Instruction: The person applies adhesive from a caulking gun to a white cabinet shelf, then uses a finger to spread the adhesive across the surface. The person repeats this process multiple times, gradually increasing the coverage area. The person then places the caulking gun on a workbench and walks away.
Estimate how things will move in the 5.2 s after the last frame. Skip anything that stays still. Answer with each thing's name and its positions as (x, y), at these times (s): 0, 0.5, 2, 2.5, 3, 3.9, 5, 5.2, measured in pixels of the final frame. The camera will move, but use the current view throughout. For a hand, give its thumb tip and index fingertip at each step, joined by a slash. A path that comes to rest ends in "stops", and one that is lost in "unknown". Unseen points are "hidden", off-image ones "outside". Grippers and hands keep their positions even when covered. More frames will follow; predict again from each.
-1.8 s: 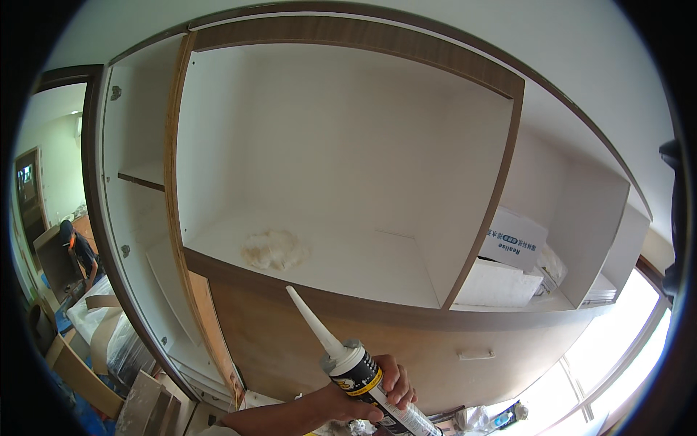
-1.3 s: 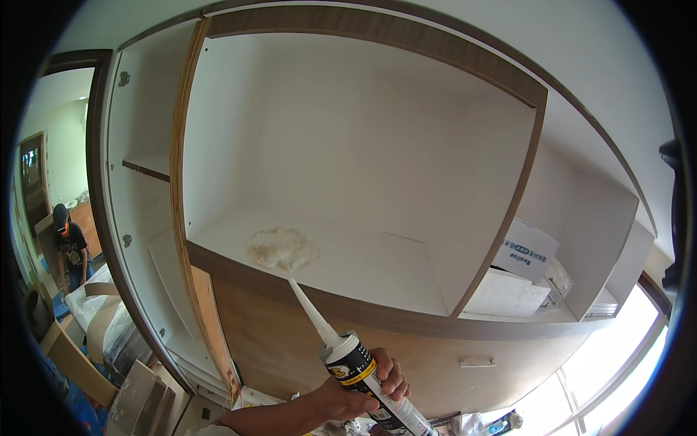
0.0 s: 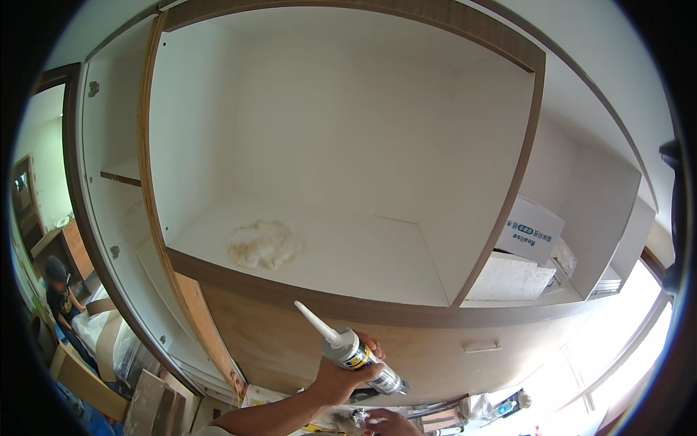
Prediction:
caulking gun with sealant tube: (362, 361) (331, 370) (240, 428) outside outside outside (212, 410) (219, 370)
left hand: (382, 369)/(371, 348) (364, 376)/(356, 364) (248, 435)/(245, 425) outside outside outside (224, 418)/(214, 406) (231, 376)/(220, 359)
right hand: (370, 423)/(367, 419) (338, 369)/(344, 345) (391, 214)/(392, 220) (394, 215)/(394, 220) (392, 209)/(388, 216) (397, 210)/(394, 213) (370, 253)/(353, 246) (364, 367)/(342, 340)

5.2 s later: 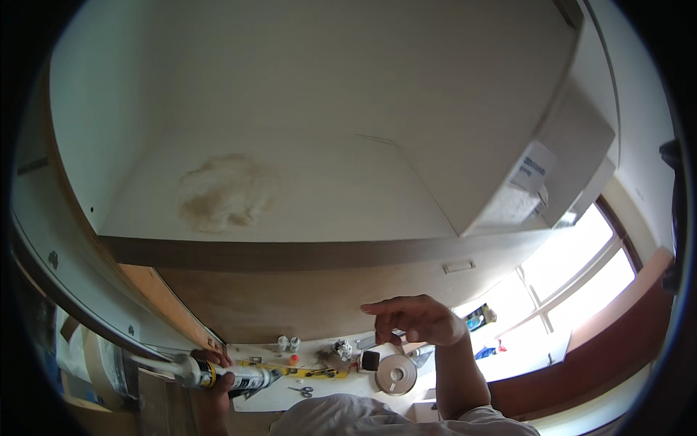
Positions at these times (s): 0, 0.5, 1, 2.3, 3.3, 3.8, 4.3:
caulking gun with sealant tube: (218, 376) (287, 386) outside (316, 394) (353, 384) (346, 370) (338, 360)
left hand: (235, 379)/(212, 361) (303, 393)/(266, 363) outside (305, 426)/(298, 389) (397, 409)/(378, 385) (392, 392)/(369, 368) (381, 381)/(361, 356)
right hand: (410, 337)/(369, 308) (377, 283)/(366, 265) (267, 213)/(283, 205) (390, 419)/(374, 413) (402, 409)/(384, 412) (393, 397)/(378, 403) (370, 398)/(359, 397)

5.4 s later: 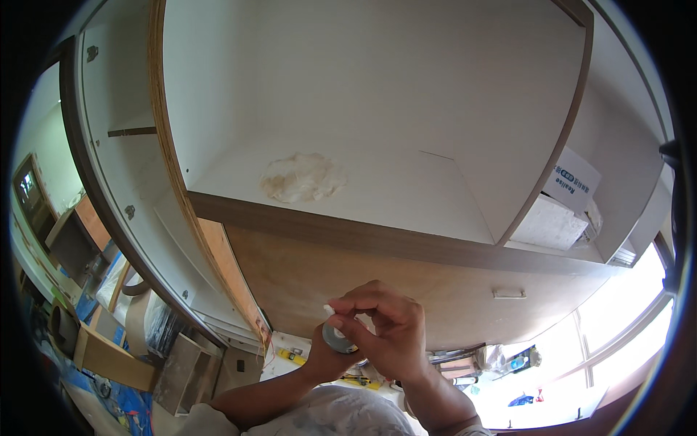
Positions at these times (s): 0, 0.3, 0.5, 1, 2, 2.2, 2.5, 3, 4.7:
caulking gun with sealant tube: (339, 337) (338, 331) (337, 326) (281, 347) (247, 402) (248, 404) (245, 410) (243, 411) hidden
left hand: (375, 345)/(362, 321) (362, 343)/(353, 329) (355, 340)/(347, 330) (292, 358)/(284, 345) (252, 406)/(250, 399) (255, 415)/(250, 402) (251, 421)/(246, 407) (249, 420)/(245, 410) (244, 414)/(239, 406)
right hand: (336, 323)/(334, 304) (339, 313)/(339, 298) (342, 300)/(344, 285) (445, 159)/(441, 161) (447, 164)/(447, 162) (446, 162)/(448, 160) (443, 158)/(443, 157) (440, 143)/(437, 146) (415, 146)/(418, 146)

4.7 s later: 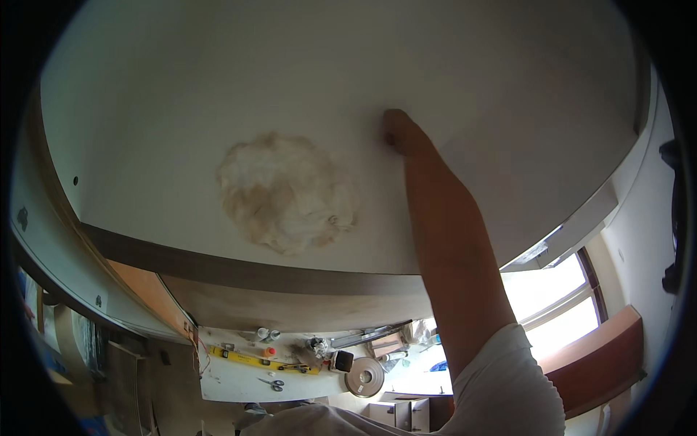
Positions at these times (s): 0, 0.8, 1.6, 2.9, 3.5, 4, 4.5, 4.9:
caulking gun with sealant tube: hidden (214, 404) (349, 426) (433, 382) (424, 379) (403, 364) (376, 365) (366, 376)
left hand: outside/(202, 431) (223, 406)/(217, 396) (364, 419)/(333, 402) (494, 399)/(488, 382) (485, 394)/(479, 377) (456, 376)/(446, 361) (399, 363)/(392, 356) (395, 368)/(384, 356)
right hand: (387, 130)/(389, 130) (306, 202)/(314, 196) (408, 293)/(401, 270) (422, 410)/(402, 401) (419, 403)/(403, 402) (398, 393)/(384, 394) (439, 387)/(447, 370) (436, 390)/(448, 373)

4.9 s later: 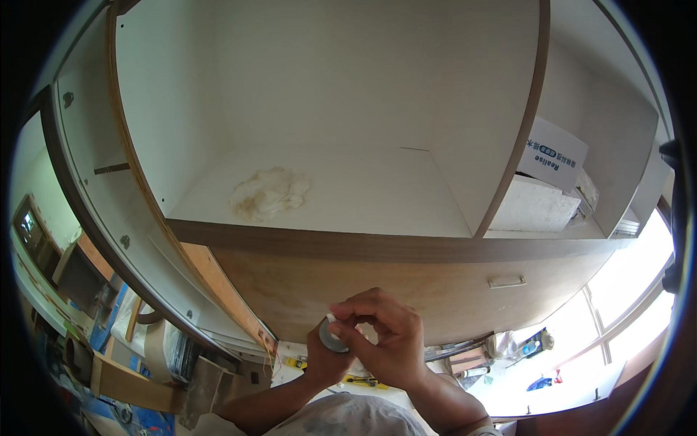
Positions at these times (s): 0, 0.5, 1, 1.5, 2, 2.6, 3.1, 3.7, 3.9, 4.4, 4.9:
caulking gun with sealant tube: (332, 336) (326, 332) (280, 338) (257, 410) (256, 412) (261, 417) (254, 415) (258, 414) (256, 408) (258, 358) (242, 323)
left hand: (365, 337)/(355, 322) (350, 341)/(339, 326) (294, 346)/(284, 337) (261, 416)/(256, 406) (259, 416)/(258, 415) (264, 423)/(260, 416) (258, 422)/(257, 418) (261, 419)/(259, 416) (261, 412)/(255, 406) (275, 369)/(265, 358) (232, 322)/(226, 299)
right hand: (336, 330)/(336, 307) (322, 309)/(321, 297) (404, 165)/(399, 159) (427, 147)/(428, 155) (433, 155)/(434, 157) (415, 145)/(414, 149) (427, 143)/(425, 148) (400, 142)/(400, 144) (385, 131)/(380, 134) (287, 211)/(291, 206) (375, 392)/(361, 377)

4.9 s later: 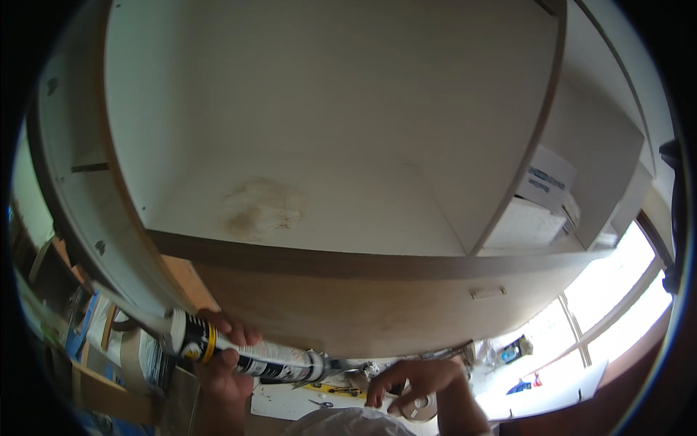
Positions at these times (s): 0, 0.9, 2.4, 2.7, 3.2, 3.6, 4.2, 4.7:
caulking gun with sealant tube: (245, 353) (369, 332) (339, 326) (339, 336) (329, 344) (321, 340) (256, 381) hidden
left hand: (235, 354)/(224, 326) (384, 332)/(374, 304) (367, 322)/(348, 307) (374, 342)/(362, 329) (363, 345)/(354, 330) (343, 349)/(332, 337) (268, 389)/(256, 376) outside/(239, 432)
right hand: (377, 409)/(361, 394) (398, 397)/(382, 388) (368, 395)/(366, 389) (374, 367)/(375, 346) (334, 345)/(329, 328) (320, 319)/(314, 306) (409, 158)/(408, 160) (430, 175)/(431, 172)

